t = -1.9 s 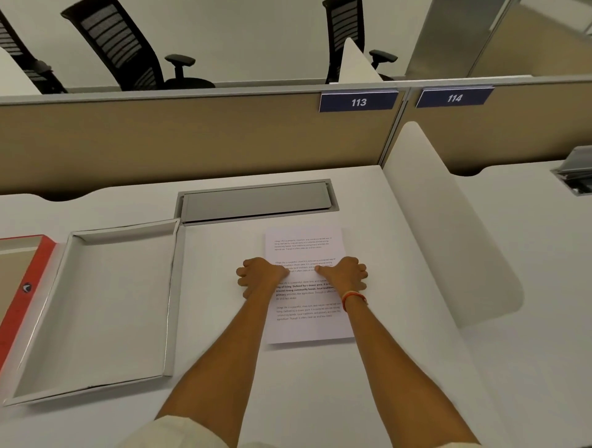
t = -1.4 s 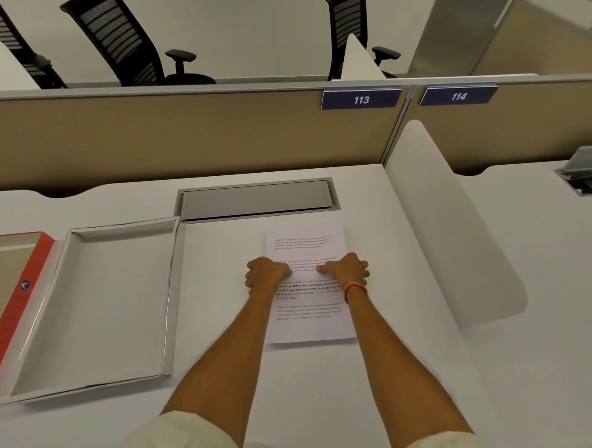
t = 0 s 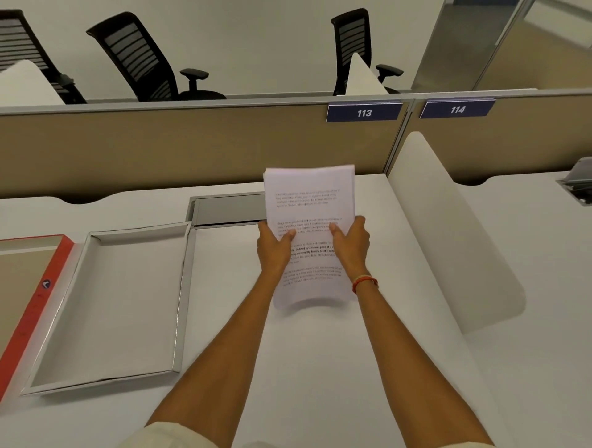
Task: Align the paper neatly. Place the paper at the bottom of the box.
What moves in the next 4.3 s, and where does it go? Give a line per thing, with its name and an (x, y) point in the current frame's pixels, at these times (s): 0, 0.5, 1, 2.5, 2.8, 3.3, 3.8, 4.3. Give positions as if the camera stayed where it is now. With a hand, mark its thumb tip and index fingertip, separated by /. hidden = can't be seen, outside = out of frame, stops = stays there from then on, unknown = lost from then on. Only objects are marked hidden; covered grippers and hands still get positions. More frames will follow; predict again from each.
stack of printed white paper: (312, 238) (316, 227) (312, 238) (288, 234) (265, 240) (205, 255) (148, 267) (119, 280)
left hand: (293, 227)/(276, 221) (288, 221)/(275, 209) (292, 233)/(272, 217) (262, 222)/(249, 216) (237, 224)/(225, 217) (179, 237)/(170, 233) (121, 248)/(113, 244) (99, 263)/(93, 258)
right hand: (333, 222)/(347, 220) (342, 222)/(352, 213) (333, 234)/(348, 217) (307, 220)/(322, 213) (279, 223)/(294, 220) (219, 235)/(235, 232) (156, 248)/(177, 243) (132, 262)/(147, 259)

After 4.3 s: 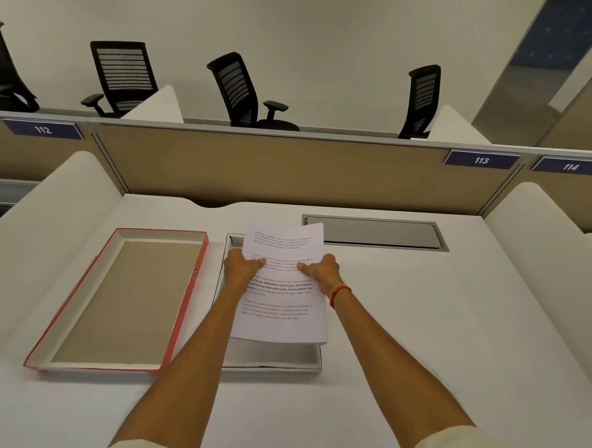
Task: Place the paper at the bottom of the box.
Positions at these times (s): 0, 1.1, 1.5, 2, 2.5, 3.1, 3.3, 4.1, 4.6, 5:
stack of printed white paper: (281, 279) (269, 289) stops
left hand: (264, 262)/(255, 257) (254, 276)/(243, 273) (251, 278)/(242, 276) (247, 282)/(241, 277) (243, 279)/(240, 277) (226, 250)/(237, 272) (224, 249)/(235, 272) (238, 251)/(244, 269) (239, 304)/(256, 328) (243, 311)/(263, 317)
right hand: (298, 265)/(312, 264) (296, 280)/(297, 274) (292, 278)/(294, 277) (292, 280)/(293, 279) (293, 283)/(295, 279) (299, 275)/(297, 278) (303, 274)/(303, 277) (296, 237)/(296, 245) (276, 235)/(279, 242) (279, 238)/(277, 244)

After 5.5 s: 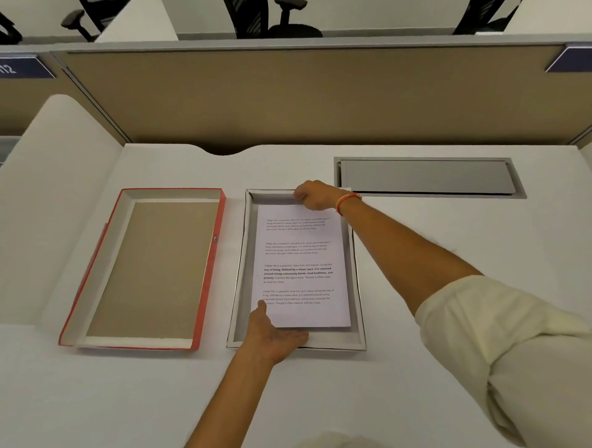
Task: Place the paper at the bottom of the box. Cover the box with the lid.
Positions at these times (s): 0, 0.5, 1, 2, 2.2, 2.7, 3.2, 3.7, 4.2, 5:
red-edged box lid: (152, 265) (152, 265) (152, 265) (152, 265) (152, 265) (152, 265) (157, 268) (141, 257) (158, 257) (180, 235)
left hand: (272, 296)/(295, 299) (267, 292)/(292, 295) (265, 293)/(292, 298) (216, 262)/(230, 265) (177, 267)/(177, 264) (95, 307)/(69, 291) (87, 307)/(84, 308) (64, 277)/(56, 259) (110, 263)/(85, 235) (135, 228)/(162, 241)
right hand: (309, 201)/(303, 206) (306, 204)/(300, 210) (305, 206)/(300, 211) (284, 215)/(274, 215) (260, 237)/(254, 224) (202, 291)/(220, 262) (186, 308)/(201, 292) (203, 313)/(206, 289) (125, 210)/(140, 227) (185, 192)/(185, 195)

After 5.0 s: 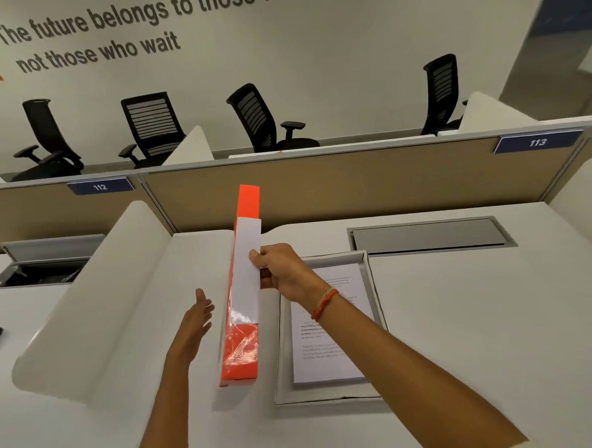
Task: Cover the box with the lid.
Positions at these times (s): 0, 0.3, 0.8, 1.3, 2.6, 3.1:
red-edged box lid: (240, 291) (263, 297) (317, 306) (331, 317) (333, 322) (334, 321)
left hand: (203, 290)/(215, 304) (216, 298)/(239, 308) (268, 295)/(263, 289) (284, 302)/(272, 292) (306, 323)/(291, 302) (313, 321)/(289, 297)
right hand: (253, 251)/(249, 256) (302, 249)/(293, 256) (361, 274)/(368, 269) (379, 291)/(384, 284) (360, 317)/(373, 295) (350, 320)/(372, 292)

